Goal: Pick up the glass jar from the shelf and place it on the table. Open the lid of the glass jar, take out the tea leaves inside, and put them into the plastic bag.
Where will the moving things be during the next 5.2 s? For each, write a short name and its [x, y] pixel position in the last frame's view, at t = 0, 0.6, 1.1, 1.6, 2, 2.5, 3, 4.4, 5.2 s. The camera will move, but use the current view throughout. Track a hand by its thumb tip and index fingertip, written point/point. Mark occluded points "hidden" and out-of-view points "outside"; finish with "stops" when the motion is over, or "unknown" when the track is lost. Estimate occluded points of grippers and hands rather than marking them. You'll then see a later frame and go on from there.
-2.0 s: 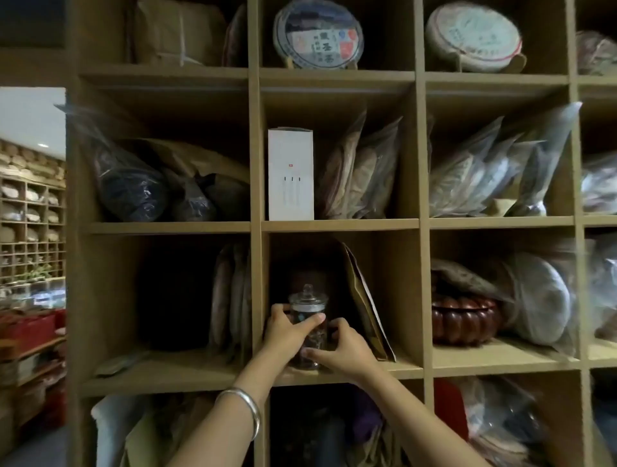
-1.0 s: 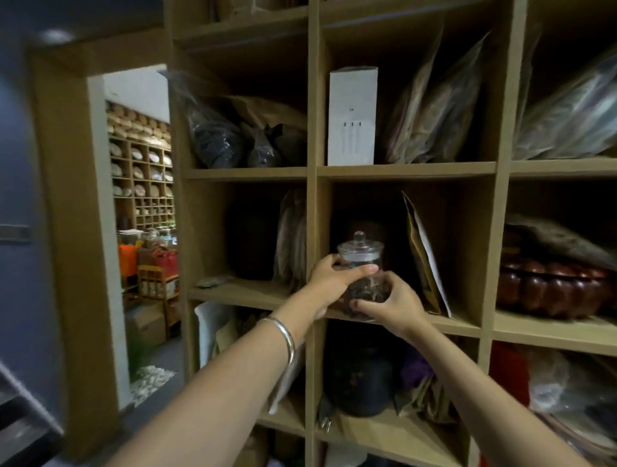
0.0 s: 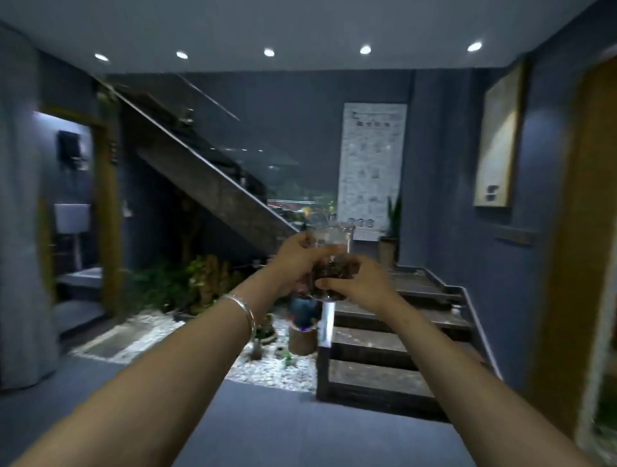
clear glass jar: [332, 268] [139, 249] [90, 239] [18, 242] outside outside outside hidden hidden
round glass jar lid: [333, 228] [137, 215] [85, 215] [10, 217] outside outside outside hidden hidden
small bunch of dried tea leaves: [333, 272] [140, 253] [92, 242] [21, 244] outside outside outside hidden hidden
left hand: [339, 253]/[332, 247] [149, 231]/[136, 225] [98, 226]/[81, 224] [28, 230]/[9, 226] outside outside outside unknown
right hand: [317, 285]/[323, 271] [124, 261]/[137, 250] [81, 251]/[88, 242] [15, 250]/[11, 244] outside outside outside unknown

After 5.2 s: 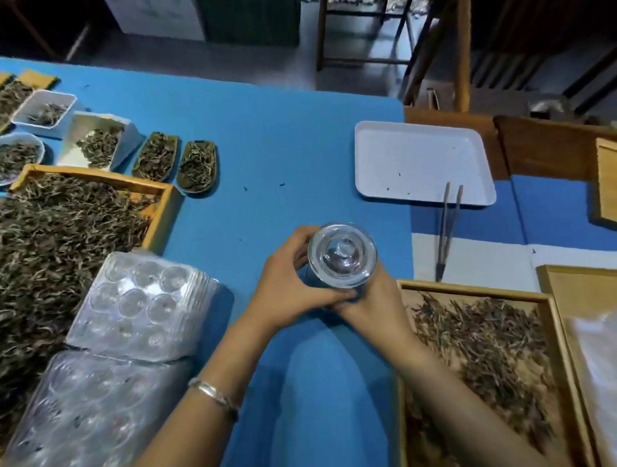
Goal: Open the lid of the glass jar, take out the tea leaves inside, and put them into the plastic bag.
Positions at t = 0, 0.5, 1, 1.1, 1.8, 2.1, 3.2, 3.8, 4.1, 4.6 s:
round glass jar lid: [341, 255] [343, 255] [333, 255] [333, 255] [337, 253] [338, 254] [339, 255] [396, 220] [385, 230] [369, 240]
left hand: [352, 292]/[334, 235] [352, 295]/[334, 236] [335, 277]/[334, 234] [336, 278]/[333, 232] [336, 280]/[333, 238] [337, 279]/[333, 237] [338, 279]/[335, 245] [354, 300]/[334, 245] stops
right hand: [325, 292]/[330, 250] [393, 286]/[392, 250] [302, 258]/[334, 221] [305, 252]/[338, 221] [307, 253]/[333, 222] [310, 251]/[334, 222] [314, 251]/[331, 223] [415, 185]/[389, 196] [397, 199]/[380, 214] [377, 207]/[366, 221]

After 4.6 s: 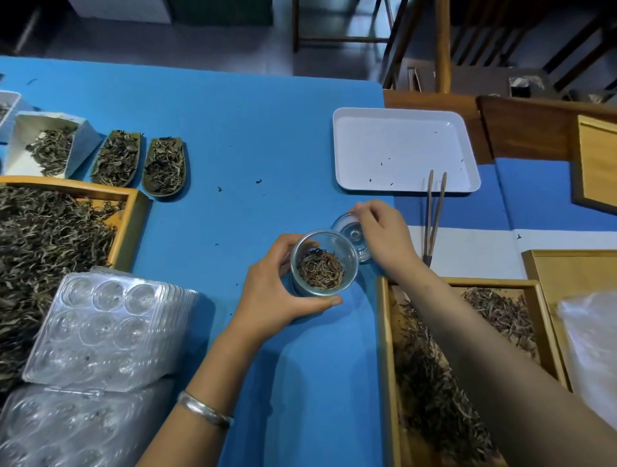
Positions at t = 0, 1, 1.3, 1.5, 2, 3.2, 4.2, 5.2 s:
translucent plastic bag: [590, 347] [590, 347] [590, 347] [588, 368] outside [302, 430] [299, 377] [241, 347]
left hand: [342, 305]/[317, 245] outside outside [601, 374]/outside outside outside/[318, 447] [200, 335]/[199, 345] [132, 333]/[123, 356]
right hand: [360, 202]/[349, 216] outside outside outside outside [329, 392]/[340, 416] [399, 418]/[434, 466] [300, 299]/[346, 234]

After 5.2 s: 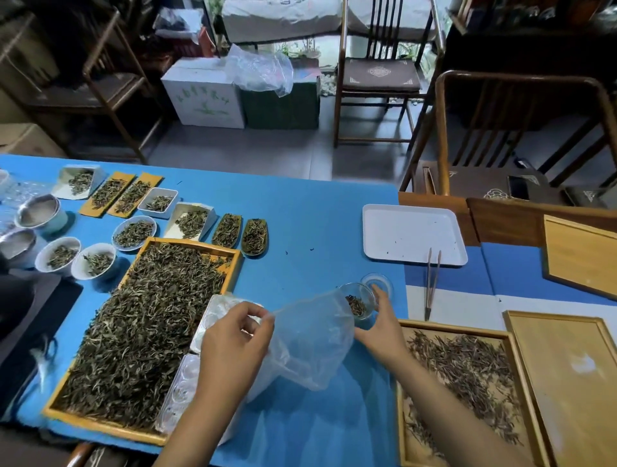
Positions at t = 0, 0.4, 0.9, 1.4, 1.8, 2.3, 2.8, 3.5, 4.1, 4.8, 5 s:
clear glass jar: [355, 304] [375, 301] [406, 339] [386, 357] [390, 363] [401, 367] [391, 371] [392, 372] [373, 382] [368, 385] [366, 386]
translucent plastic bag: [307, 342] [320, 335] [354, 357] [348, 361] [354, 367] [359, 372] [357, 373] [332, 370] [316, 371] [339, 384] [339, 386]
small bunch of dried tea leaves: [355, 306] [373, 304] [416, 344] [401, 361] [398, 367] [402, 370] [389, 372] [390, 372] [370, 382] [367, 384] [365, 386]
left hand: [270, 316]/[269, 323] [286, 309]/[285, 314] [334, 320]/[330, 329] [334, 321]/[329, 329] [345, 323]/[340, 331] [357, 329]/[352, 336] [357, 327]/[352, 332] [373, 360]/[367, 357] [357, 361]/[354, 359] [361, 408]/[357, 356] [359, 412]/[350, 368]
right hand: [339, 323]/[368, 286] [346, 316]/[370, 287] [384, 378]/[413, 306] [379, 387]/[369, 322] [384, 391]/[376, 330] [386, 398]/[387, 335] [380, 398]/[385, 344] [372, 396]/[382, 344] [357, 400]/[367, 369] [354, 404]/[358, 382] [349, 408]/[356, 372]

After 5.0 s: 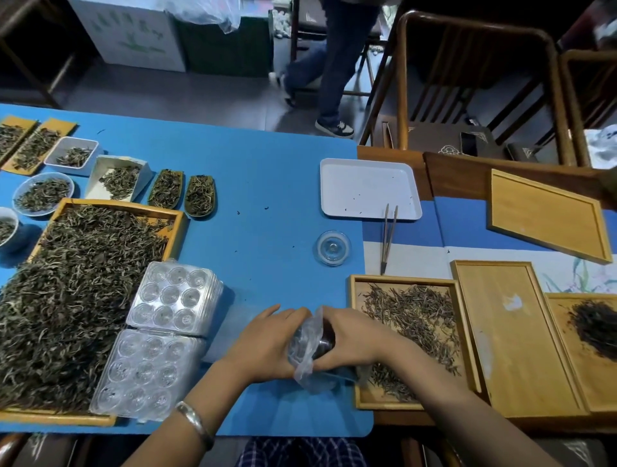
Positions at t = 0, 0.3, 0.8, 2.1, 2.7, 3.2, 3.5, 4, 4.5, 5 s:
clear glass jar: [324, 342] [323, 346] [318, 342] [328, 326] [330, 327] [326, 316] [328, 318] [334, 324] [337, 351] [337, 349]
translucent plastic bag: [297, 345] [297, 348] [290, 345] [298, 337] [301, 340] [299, 332] [300, 335] [301, 337] [301, 350] [291, 343]
small bunch of dried tea leaves: [323, 342] [321, 348] [314, 343] [311, 335] [310, 338] [302, 332] [302, 332] [307, 334] [311, 351] [303, 336]
left hand: [317, 367]/[308, 326] [310, 364]/[302, 321] [307, 370]/[293, 325] [314, 356]/[304, 309] [315, 358]/[303, 311] [311, 351]/[296, 305] [311, 353]/[298, 306] [312, 353]/[302, 308] [315, 369]/[308, 320] [302, 360]/[295, 312]
right hand: [306, 366]/[314, 330] [331, 373]/[330, 318] [334, 364]/[339, 323] [337, 333]/[357, 295] [338, 334]/[360, 296] [320, 332]/[345, 280] [322, 334]/[347, 282] [336, 331]/[359, 293] [351, 384]/[345, 345] [347, 390]/[345, 346]

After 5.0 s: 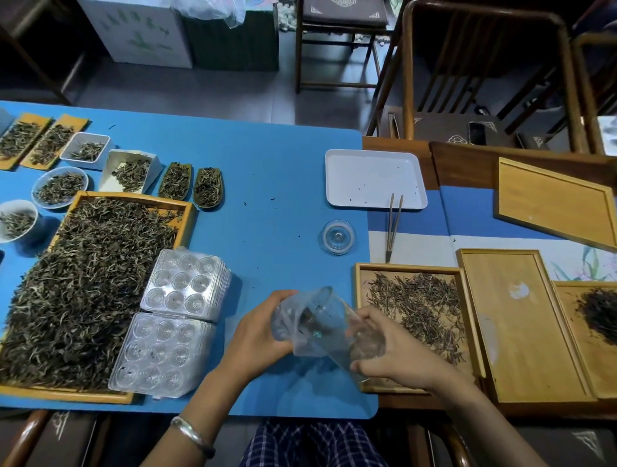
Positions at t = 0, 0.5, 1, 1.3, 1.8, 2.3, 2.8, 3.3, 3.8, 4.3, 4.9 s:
clear glass jar: [341, 331] [359, 305] [336, 292] [328, 296] [325, 290] stops
translucent plastic bag: [297, 325] [290, 288] [263, 264] [263, 264] [264, 250] [306, 241] [523, 290] outside [607, 300] [539, 285] [572, 289]
small bunch of dried tea leaves: [308, 320] [303, 283] [279, 257] [278, 256] [282, 246] [346, 266] [555, 365] outside outside [562, 297] [593, 301]
left hand: [307, 342]/[301, 297] [297, 297]/[279, 267] [268, 274]/[247, 252] [264, 272]/[249, 253] [261, 242]/[250, 228] [295, 206]/[288, 169] [467, 288]/[457, 258] outside [578, 311]/[587, 301] [522, 296]/[516, 286] [451, 238]/[436, 204]
right hand: [351, 370]/[349, 329] [344, 346]/[351, 297] [318, 314]/[337, 281] [312, 315]/[329, 281] [363, 256]/[356, 231] [366, 204]/[368, 212] [559, 285]/[557, 266] outside [580, 315]/[587, 307] [525, 298]/[533, 297] [505, 257]/[516, 232]

